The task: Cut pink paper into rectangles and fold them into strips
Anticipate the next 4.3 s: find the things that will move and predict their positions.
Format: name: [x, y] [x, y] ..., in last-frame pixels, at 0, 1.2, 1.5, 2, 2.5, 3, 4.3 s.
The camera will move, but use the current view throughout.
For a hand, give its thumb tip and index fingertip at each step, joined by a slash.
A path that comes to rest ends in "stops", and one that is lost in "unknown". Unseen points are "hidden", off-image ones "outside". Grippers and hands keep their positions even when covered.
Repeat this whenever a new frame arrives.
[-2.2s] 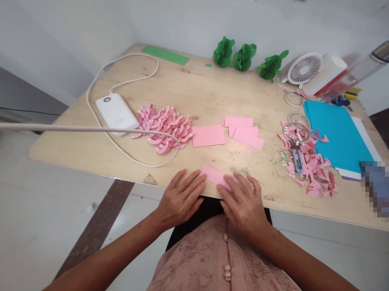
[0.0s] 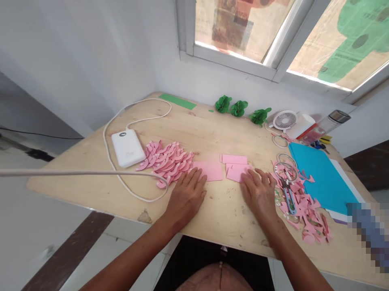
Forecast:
pink paper rectangle: [208, 171] [208, 204] [206, 225] [206, 226] [204, 220] [206, 219] [207, 215]
left hand: [203, 190]/[207, 179] [196, 226]/[204, 220] [190, 247]/[203, 239] [191, 237]/[199, 234] [190, 248]/[201, 240] [201, 253]/[205, 229] [200, 248]/[204, 223]
right hand: [245, 181]/[242, 176] [223, 224]/[218, 209] [217, 246]/[213, 224] [222, 239]/[216, 228] [222, 223]/[216, 218] [222, 224]/[216, 216] [223, 223]/[217, 214]

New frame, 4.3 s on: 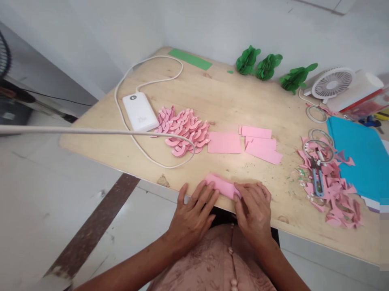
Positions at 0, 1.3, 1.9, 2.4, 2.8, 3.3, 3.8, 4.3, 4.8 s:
right hand: [239, 197]/[233, 187] [238, 194]/[233, 185] [226, 186]/[224, 191] [225, 188]/[222, 191] [226, 186]/[223, 192] [226, 184]/[223, 191] [226, 184]/[223, 192] [227, 185]/[225, 192] [241, 200]/[236, 192]

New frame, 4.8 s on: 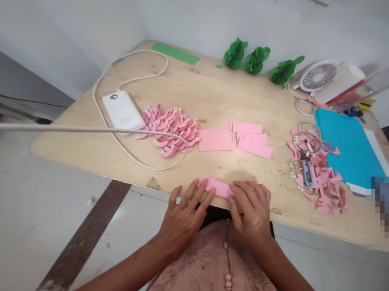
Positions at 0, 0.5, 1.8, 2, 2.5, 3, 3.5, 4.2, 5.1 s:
left hand: [206, 209]/[215, 191] [206, 209]/[215, 191] [206, 209]/[216, 190] [207, 209]/[215, 191] [206, 209]/[215, 191] [206, 208]/[215, 190] [206, 209]/[215, 191] [208, 211]/[219, 196] [195, 209]/[204, 188]
right hand: [234, 197]/[229, 189] [234, 211]/[229, 198] [230, 210]/[225, 196] [227, 209]/[222, 194] [225, 207]/[218, 194] [243, 213]/[234, 204] [227, 212]/[223, 197] stops

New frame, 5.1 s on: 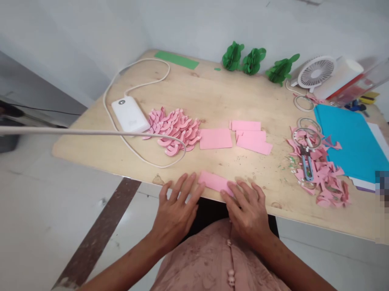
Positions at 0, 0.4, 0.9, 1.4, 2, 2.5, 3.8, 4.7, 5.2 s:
pink paper rectangle: [215, 183] [216, 182] [214, 182] [216, 183] [217, 183] [215, 196] [252, 144] stops
left hand: [197, 203]/[204, 183] [203, 206]/[212, 188] [205, 207]/[213, 190] [196, 204]/[207, 189] [194, 206]/[201, 185] [195, 201]/[208, 197] [215, 158]/[220, 151] [214, 145]/[215, 150] [216, 147]/[216, 154]
right hand: [229, 204]/[222, 194] [225, 203]/[220, 191] [218, 203]/[213, 188] [230, 203]/[223, 193] [237, 207]/[232, 192] [229, 205]/[222, 196] [252, 151]/[253, 141] [253, 157]/[251, 144] [254, 157]/[251, 145]

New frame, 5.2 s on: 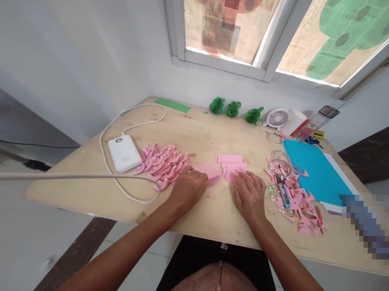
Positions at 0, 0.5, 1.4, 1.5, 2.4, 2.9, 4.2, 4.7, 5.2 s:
pink paper rectangle: [207, 174] [210, 197] [210, 220] [210, 219] [209, 215] stops
left hand: [204, 180]/[203, 186] [207, 205]/[208, 211] [203, 228]/[204, 230] [197, 228]/[202, 228] [201, 245]/[210, 230] [205, 244]/[210, 223] [202, 243]/[210, 222] stops
right hand: [237, 187]/[234, 177] [221, 205]/[217, 203] [223, 228]/[220, 232] [222, 228]/[221, 235] [223, 219]/[224, 225] [222, 216]/[222, 216] [222, 216]/[219, 214] stops

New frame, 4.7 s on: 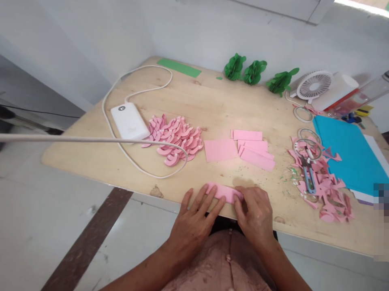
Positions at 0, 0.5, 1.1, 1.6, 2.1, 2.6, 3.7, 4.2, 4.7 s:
left hand: [215, 218]/[224, 200] [214, 216]/[224, 200] [214, 216]/[224, 200] [214, 217]/[223, 201] [214, 217]/[224, 200] [214, 217]/[224, 200] [213, 216]/[225, 200] [196, 207]/[211, 191] [207, 221]/[218, 201]
right hand: [238, 196]/[235, 193] [238, 196]/[235, 194] [242, 200]/[240, 193] [233, 213]/[226, 201] [234, 216]/[229, 203] [243, 219]/[240, 204] [237, 222]/[234, 206] stops

